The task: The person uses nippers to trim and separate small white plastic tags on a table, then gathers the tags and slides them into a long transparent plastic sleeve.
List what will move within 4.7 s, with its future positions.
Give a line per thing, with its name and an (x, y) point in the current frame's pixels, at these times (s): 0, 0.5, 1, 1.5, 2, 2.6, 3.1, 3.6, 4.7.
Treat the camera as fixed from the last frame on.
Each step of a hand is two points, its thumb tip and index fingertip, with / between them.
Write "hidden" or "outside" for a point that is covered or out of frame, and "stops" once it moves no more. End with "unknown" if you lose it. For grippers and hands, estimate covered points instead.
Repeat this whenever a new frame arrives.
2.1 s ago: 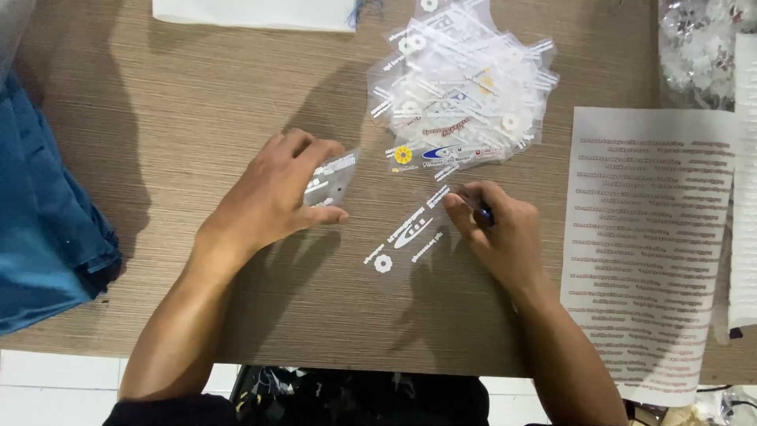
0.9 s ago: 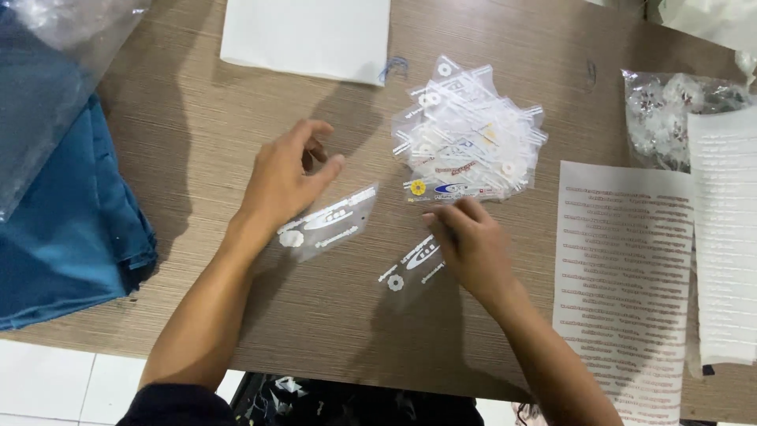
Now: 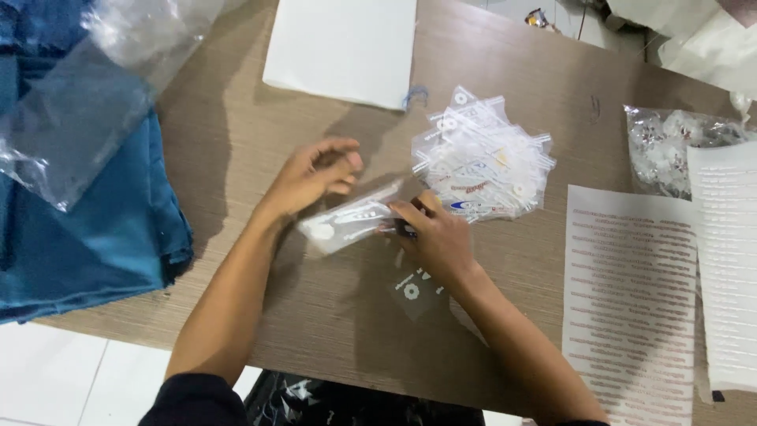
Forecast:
black thread nippers: (405, 225) (478, 229) (520, 226) (507, 242) (487, 248) (470, 235) (465, 239) (462, 239) (458, 239)
clear printed plastic tag: (355, 218) (424, 212) (472, 222) (454, 253) (437, 267) (435, 264) stops
left hand: (363, 157)/(358, 146) (402, 175)/(402, 178) (471, 230)/(466, 229) (448, 224)/(447, 225) (450, 233)/(450, 235) (454, 230)/(456, 238) (453, 231)/(455, 240) stops
right hand: (397, 230)/(391, 206) (448, 227)/(453, 214) (485, 225)/(511, 187) (464, 241)/(466, 231) (443, 253)/(451, 246) (477, 229)/(467, 256) (469, 233)/(470, 263) (467, 235)/(468, 264) (465, 236)/(463, 264)

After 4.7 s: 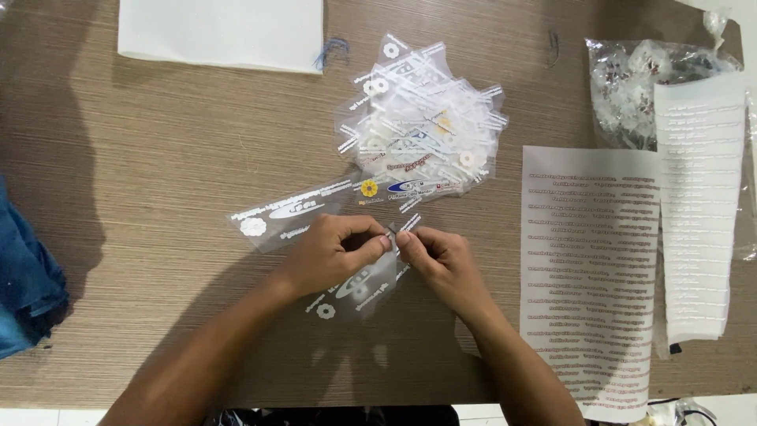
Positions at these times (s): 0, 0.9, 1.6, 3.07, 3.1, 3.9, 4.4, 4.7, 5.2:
black thread nippers: (396, 237) (437, 234) (434, 239) (415, 224) stops
clear printed plastic tag: (357, 282) (365, 212) (355, 270) (363, 253) (363, 252) (363, 257) stops
left hand: (385, 238)/(387, 248) (325, 168)/(334, 177) (380, 251)/(384, 246) (387, 230)/(388, 231) (388, 230)/(388, 231) (387, 239)/(388, 239) (388, 245)/(388, 244) stops
right hand: (402, 233)/(405, 266) (398, 240)/(411, 235) (398, 254)/(401, 239) (424, 219)/(421, 259) (425, 219)/(421, 259) (419, 222)/(422, 260) (416, 228)/(425, 265) (414, 226)/(424, 264) (420, 220)/(428, 263)

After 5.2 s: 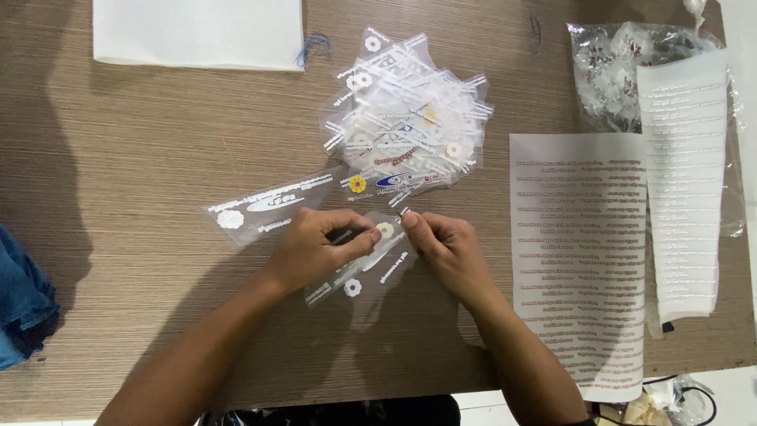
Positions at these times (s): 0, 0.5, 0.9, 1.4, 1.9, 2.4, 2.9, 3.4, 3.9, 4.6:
black thread nippers: (402, 218) (438, 213) (443, 222) (493, 198) (424, 229) (497, 189) (478, 195) (476, 195) (466, 198) (466, 199)
clear printed plastic tag: (354, 257) (353, 258) (357, 258) (359, 248) (355, 249) (407, 131) stops
clear tag with yellow flower and blue logo: (270, 206) (270, 206) (270, 206) (270, 206) (270, 206) (270, 206) (271, 201) (271, 198) (258, 199) (267, 189)
left hand: (377, 240)/(377, 237) (375, 239)/(374, 235) (377, 240)/(377, 239) (375, 225)/(370, 236) (375, 221)/(369, 235) (292, 176)/(276, 138) (297, 221)/(289, 169) (299, 217)/(291, 169) (268, 239)/(261, 176) (276, 212)/(283, 179)
right hand: (406, 212)/(417, 254) (417, 212)/(405, 212) (407, 214)/(408, 226) (453, 194)/(473, 168) (388, 229)/(388, 215) (459, 181)/(474, 166) (446, 189)/(455, 174) (442, 190)/(453, 175) (434, 192)/(439, 185) (435, 193)/(440, 183)

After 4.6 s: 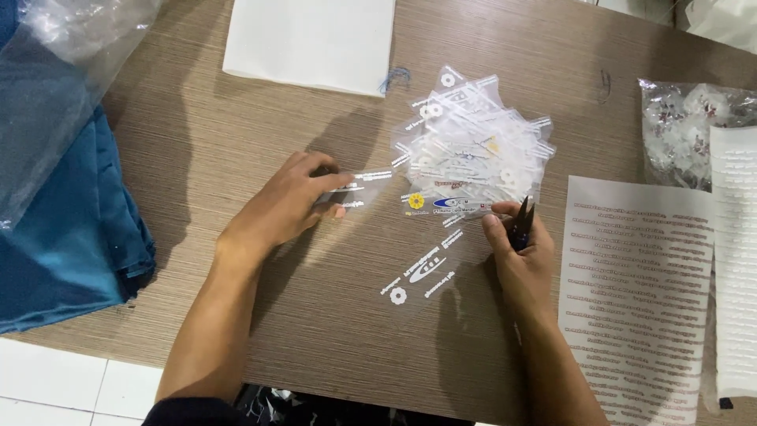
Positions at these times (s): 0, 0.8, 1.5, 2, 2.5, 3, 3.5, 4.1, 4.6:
black thread nippers: (520, 226) (518, 224) (513, 228) (513, 226) (516, 228) (483, 249) stops
clear tag with yellow flower and blue logo: (341, 191) (340, 196) (351, 202) (348, 195) (356, 185) (440, 239) (441, 244) stops
clear tag with white print: (341, 192) (341, 198) (353, 203) (349, 197) (359, 186) (450, 239) (452, 244) stops
left hand: (343, 213)/(353, 185) (347, 220)/(350, 182) (369, 225)/(368, 190) (366, 210)/(369, 189) (380, 198)/(380, 178) (437, 254)/(442, 226) (442, 273)/(449, 226) (439, 251)/(463, 228) (441, 259)/(465, 229)
right hand: (491, 216)/(497, 209) (486, 217)/(492, 209) (480, 219)/(486, 212) (479, 218)/(485, 211) (484, 218)/(488, 211) (444, 244)/(445, 240) (452, 240)/(448, 242) (446, 247)/(447, 242) (447, 252)/(454, 244)

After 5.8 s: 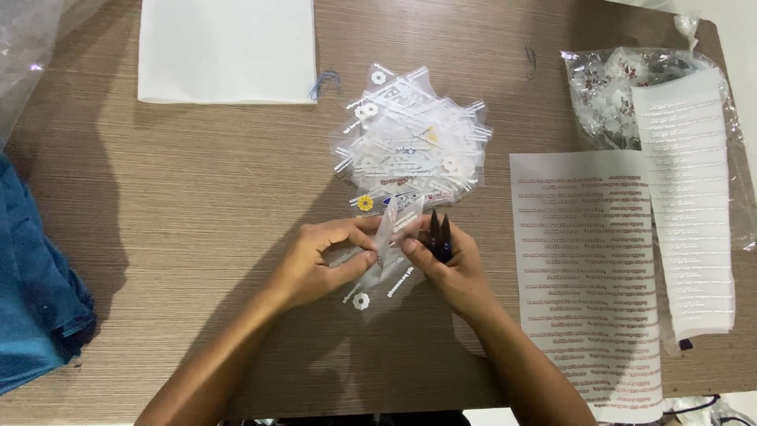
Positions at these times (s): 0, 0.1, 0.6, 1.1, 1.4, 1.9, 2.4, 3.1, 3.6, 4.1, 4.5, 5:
black thread nippers: (440, 238) (441, 237) (449, 231) (432, 241) (426, 242) (426, 258) (410, 273) (411, 247) (406, 245) (404, 246) (403, 246) (415, 234)
clear tag with yellow flower and blue logo: (380, 243) (379, 242) (337, 208) (334, 202) (341, 210) (368, 238) (369, 244) (359, 275) (358, 275) (358, 275) (358, 277) (350, 224)
clear tag with white print: (399, 240) (399, 239) (389, 235) (385, 270) (395, 285) stops
left hand: (372, 258)/(375, 249) (371, 256)/(374, 247) (323, 210)/(329, 207) (297, 197)/(299, 194) (305, 195)/(304, 194) (343, 216)/(344, 217) (356, 221)/(363, 226) (362, 248)/(366, 250) (362, 254)/(367, 256) (364, 256)/(366, 258) (365, 258)/(365, 260) (335, 205)/(340, 204)
right hand: (398, 238)/(398, 226) (398, 236)/(399, 227) (413, 232)/(415, 222) (399, 241)/(395, 241) (393, 246)/(396, 235) (390, 259)/(385, 250) (375, 279)/(379, 277) (415, 240)/(410, 270) (412, 241)/(414, 275) (410, 243)/(418, 277) (408, 243)/(417, 278) (414, 239)/(410, 261)

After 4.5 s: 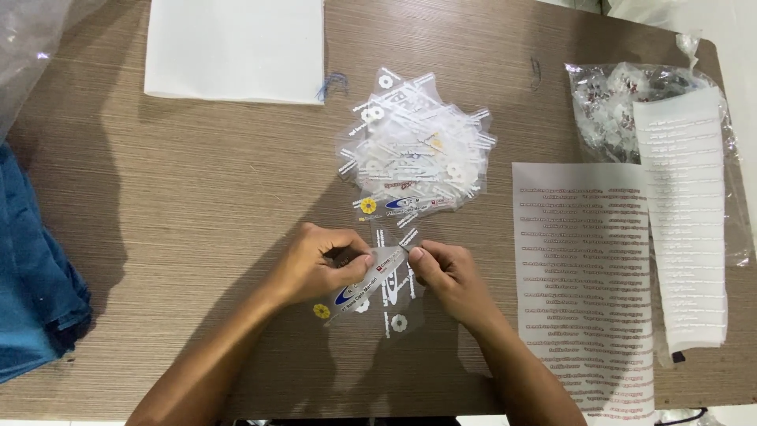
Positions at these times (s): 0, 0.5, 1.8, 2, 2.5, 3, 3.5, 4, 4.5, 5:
black thread nippers: (407, 250) (419, 239) (445, 241) (423, 234) (412, 232) (412, 235) (413, 237) (411, 233) (410, 235) (426, 228)
clear tag with yellow flower and blue logo: (361, 279) (355, 226) (379, 268) (371, 258) (376, 260) (380, 261) (378, 261) (378, 265) (379, 268) (356, 246)
left hand: (368, 260)/(368, 263) (341, 207)/(346, 206) (387, 256)/(389, 248) (377, 241)/(378, 237) (380, 244)/(382, 242) (383, 240)/(385, 241) (383, 242)/(385, 240) (384, 244)/(385, 244) (384, 250)/(387, 249) (355, 229)/(362, 221)
right hand: (411, 247)/(419, 282) (418, 243)/(413, 265) (428, 233)/(411, 228) (433, 228)/(413, 256) (420, 233)/(411, 261) (421, 233)/(413, 265) (420, 233)/(415, 266) (419, 236)/(415, 270) (416, 236)/(414, 270) (433, 224)/(422, 254)

